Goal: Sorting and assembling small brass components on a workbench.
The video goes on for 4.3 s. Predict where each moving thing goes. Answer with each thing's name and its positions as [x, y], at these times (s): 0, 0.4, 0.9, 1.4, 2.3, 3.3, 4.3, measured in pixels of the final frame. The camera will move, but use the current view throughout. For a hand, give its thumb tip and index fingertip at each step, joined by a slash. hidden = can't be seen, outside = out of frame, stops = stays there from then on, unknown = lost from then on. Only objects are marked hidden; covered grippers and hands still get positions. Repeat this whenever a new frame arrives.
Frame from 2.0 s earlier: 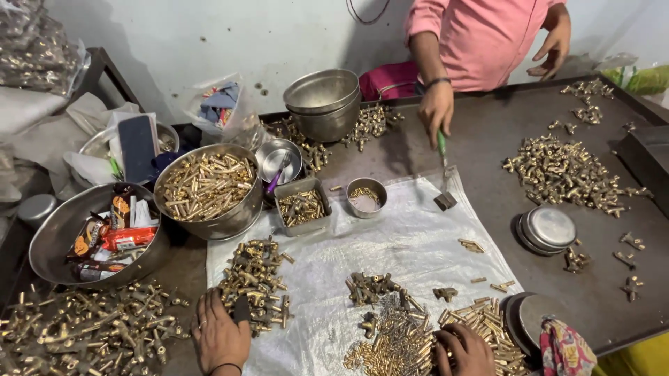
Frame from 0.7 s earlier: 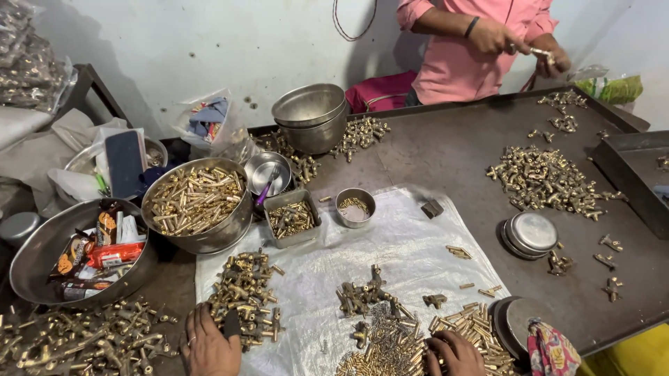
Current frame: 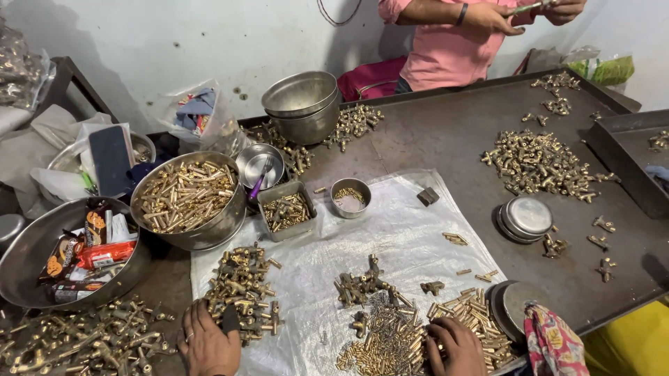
small brass valve body: [359, 324] [359, 324] [359, 324] [359, 324] [359, 324] [331, 357] [355, 346]
left hand: [230, 315]/[200, 300] [232, 312]/[199, 300] [232, 315]/[197, 303] [232, 316]/[195, 302] [238, 318]/[194, 304] [335, 374]/[337, 351] [358, 362]/[366, 357]
right hand: [428, 340]/[431, 328] [427, 340]/[429, 326] [428, 341]/[432, 328] [431, 338]/[432, 325] [426, 339]/[431, 325] [339, 345]/[334, 338] [376, 359]/[375, 350]

